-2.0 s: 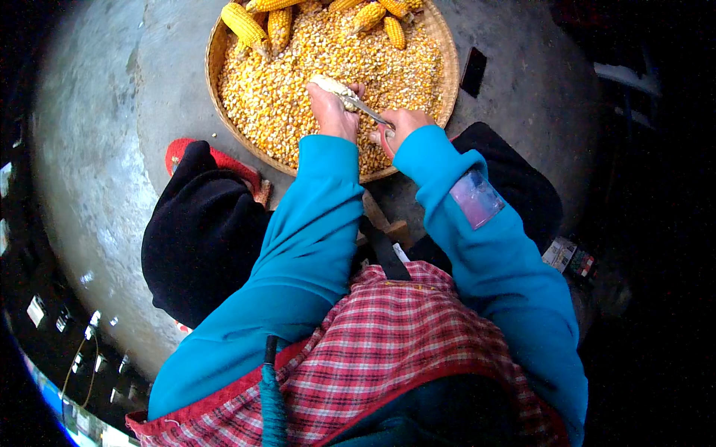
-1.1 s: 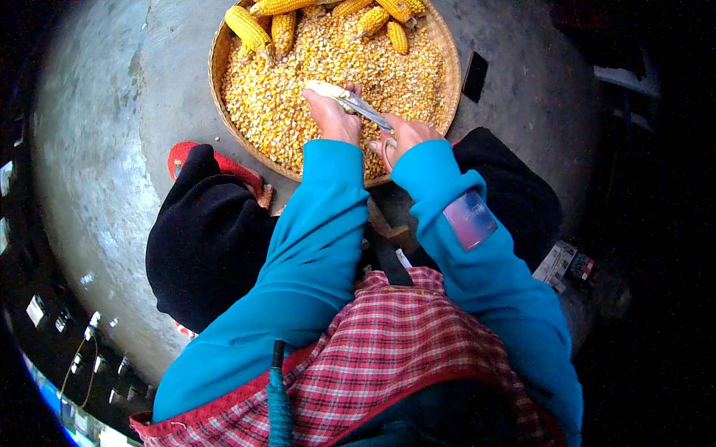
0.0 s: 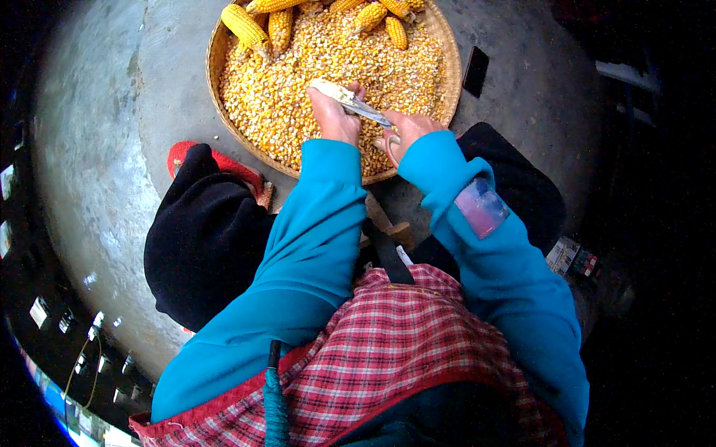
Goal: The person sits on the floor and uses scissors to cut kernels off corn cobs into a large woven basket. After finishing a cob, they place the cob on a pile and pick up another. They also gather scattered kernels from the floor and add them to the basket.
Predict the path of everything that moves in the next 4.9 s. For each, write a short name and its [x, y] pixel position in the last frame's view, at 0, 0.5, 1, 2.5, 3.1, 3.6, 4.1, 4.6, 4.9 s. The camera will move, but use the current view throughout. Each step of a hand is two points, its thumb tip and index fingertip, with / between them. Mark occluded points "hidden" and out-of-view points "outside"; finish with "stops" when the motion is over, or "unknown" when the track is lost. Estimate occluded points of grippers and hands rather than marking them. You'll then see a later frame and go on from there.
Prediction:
white corn cob: [337, 93] [337, 96] [336, 95] [335, 106] [344, 108] [341, 105] [340, 110] [339, 107] [346, 108]
red-handled scissors: [380, 120] [375, 123] [374, 123] [361, 122] [370, 112] [371, 126] [364, 116] [374, 129] [370, 124]
left hand: [308, 89]/[332, 81] [309, 92]/[330, 85] [306, 93]/[330, 84] [310, 101]/[326, 95] [317, 99]/[338, 93] stops
right hand: [389, 138]/[395, 127] [363, 138]/[374, 140] [376, 140]/[385, 133] [365, 135]/[372, 134] [383, 122]/[387, 116] [376, 138]/[378, 134] [353, 128]/[362, 133] [373, 145]/[381, 140] [376, 138]/[383, 138]

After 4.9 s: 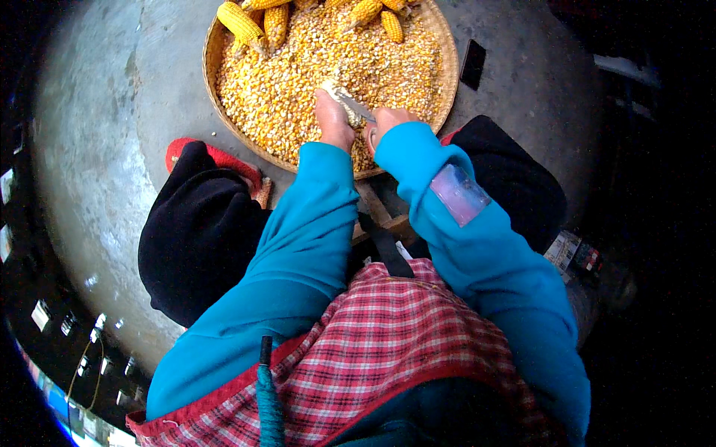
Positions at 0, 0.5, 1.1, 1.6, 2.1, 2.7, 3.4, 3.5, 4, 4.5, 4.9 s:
red-handled scissors: [368, 116] [357, 103] [370, 101] [379, 91] [374, 97] [377, 95] [373, 111] stops
left hand: [316, 91]/[338, 88] [316, 93]/[333, 93] [332, 88]/[343, 90] [329, 85]/[347, 82] [334, 84]/[350, 85] [334, 84]/[353, 84] [319, 80]/[344, 77] [319, 80]/[345, 78] [313, 84]/[337, 77] [316, 85]/[337, 80] [319, 87]/[340, 81]
right hand: [374, 130]/[381, 130] [347, 111]/[359, 109] [367, 112]/[377, 112] [368, 115]/[371, 106] [369, 117]/[374, 112] [373, 115]/[377, 111] [372, 118]/[377, 107] [373, 120]/[378, 114] [364, 124]/[371, 112] stops

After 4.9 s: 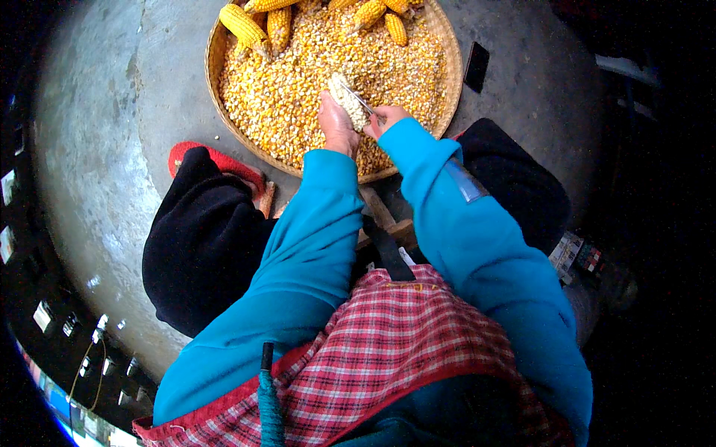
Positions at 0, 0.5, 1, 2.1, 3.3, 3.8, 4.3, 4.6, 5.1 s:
white corn cob: [348, 101] [352, 100] [354, 100] [357, 97] [334, 91] [334, 92] [333, 95] [329, 94] [339, 94]
red-handled scissors: [371, 113] [369, 103] [370, 101] [384, 98] [375, 122] [370, 119] stops
left hand: [322, 91]/[342, 85] [328, 84]/[344, 83] [332, 83]/[347, 85] [331, 82]/[358, 82] [304, 84]/[324, 77] [303, 85]/[326, 80] [304, 88]/[327, 84] [300, 89]/[320, 88] [312, 83]/[322, 87]
right hand: [364, 125]/[371, 119] [366, 113]/[372, 114] [367, 112]/[372, 114] [378, 124]/[375, 105] [376, 136]/[383, 133] [361, 133]/[378, 118] [356, 137]/[369, 130] [356, 138]/[370, 130] [352, 134]/[365, 133]

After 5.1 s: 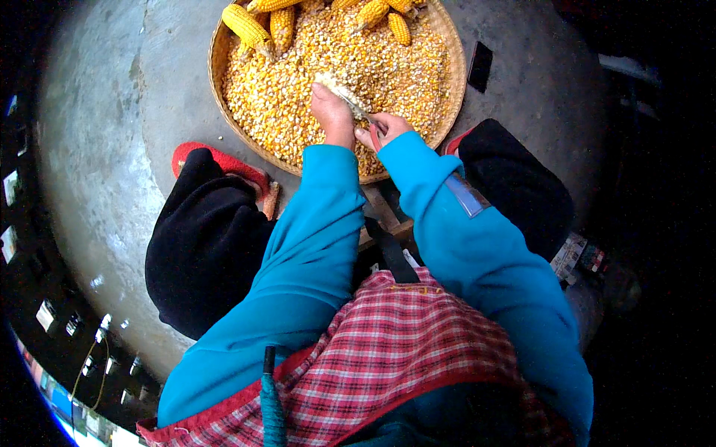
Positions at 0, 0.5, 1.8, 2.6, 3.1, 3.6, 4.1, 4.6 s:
white corn cob: [341, 94] [342, 94] [351, 102] [356, 105] [350, 120] [344, 112] [336, 106] [336, 105]
red-handled scissors: [371, 121] [371, 115] [376, 110] [377, 108] [379, 114] [387, 136] [378, 145] [375, 136]
left hand: [315, 84]/[325, 87] [315, 84]/[331, 83] [325, 88]/[345, 87] [328, 95]/[350, 91] [328, 109]/[349, 105] [320, 101]/[345, 94] [308, 99]/[336, 88] [309, 100]/[329, 90]
right hand: [356, 134]/[368, 133] [367, 124]/[373, 120] [374, 119]/[378, 114] [380, 118]/[388, 113] [370, 131]/[378, 132] [384, 153]/[389, 133] [382, 155]/[388, 139] [378, 145]/[386, 131]

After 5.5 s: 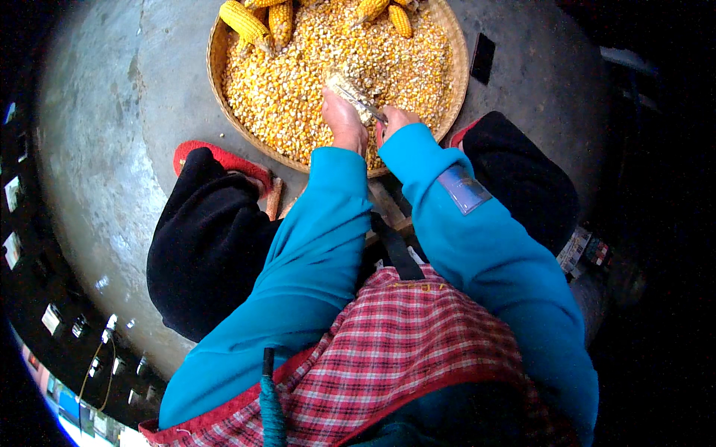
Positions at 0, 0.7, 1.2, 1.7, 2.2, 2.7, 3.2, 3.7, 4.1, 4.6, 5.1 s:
white corn cob: [350, 97] [359, 105] [359, 104] [360, 108] [363, 109] [366, 114] [363, 109] [358, 99] [351, 96] stops
red-handled scissors: [378, 115] [383, 113] [380, 110] [381, 110] [378, 105] [379, 106] [387, 99] [396, 118] [395, 125] [390, 129] [401, 119]
left hand: [323, 89]/[345, 82] [335, 93]/[355, 88] [333, 96]/[354, 92] [335, 98]/[354, 102] [341, 98]/[355, 108] [345, 100]/[357, 115] [340, 96]/[361, 97] [334, 78]/[360, 81] [323, 83]/[348, 77] [318, 81]/[339, 75] [324, 80]/[347, 74]
right hand: [382, 125]/[387, 122] [388, 122]/[393, 117] [382, 119]/[392, 115] [383, 117]/[389, 115] [380, 112]/[391, 112] [383, 114]/[393, 115] [385, 114]/[393, 105] [392, 140]/[400, 126] [389, 148]/[397, 127] [389, 146]/[398, 125] [400, 137]/[410, 118]

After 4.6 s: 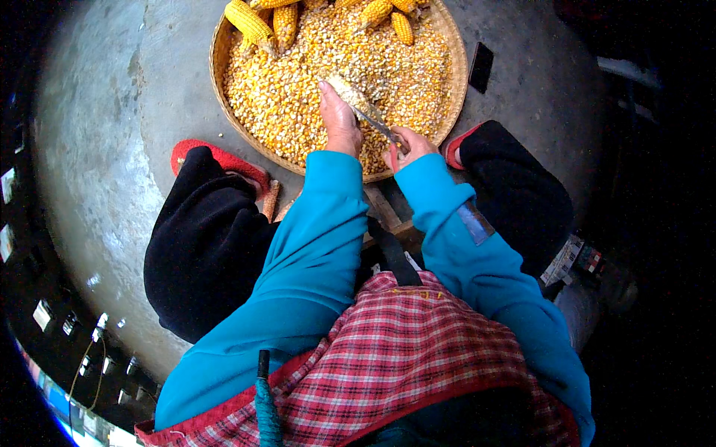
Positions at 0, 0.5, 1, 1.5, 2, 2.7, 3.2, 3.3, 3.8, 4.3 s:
white corn cob: [350, 97] [355, 97] [358, 88] [335, 78] [328, 68] outside outside outside outside outside
red-handled scissors: [389, 134] [400, 124] [396, 105] stops
left hand: [320, 85]/[340, 79] [326, 84]/[348, 78] [335, 74]/[358, 70] [310, 67]/[337, 58] [300, 51]/[331, 47] outside outside outside outside outside/[401, 2]
right hand: [387, 150]/[396, 131] [398, 143]/[408, 124] [397, 98]/[407, 84] [345, 83]/[349, 74] [337, 77]/[342, 66] [455, 15]/[446, 5] outside outside outside outside

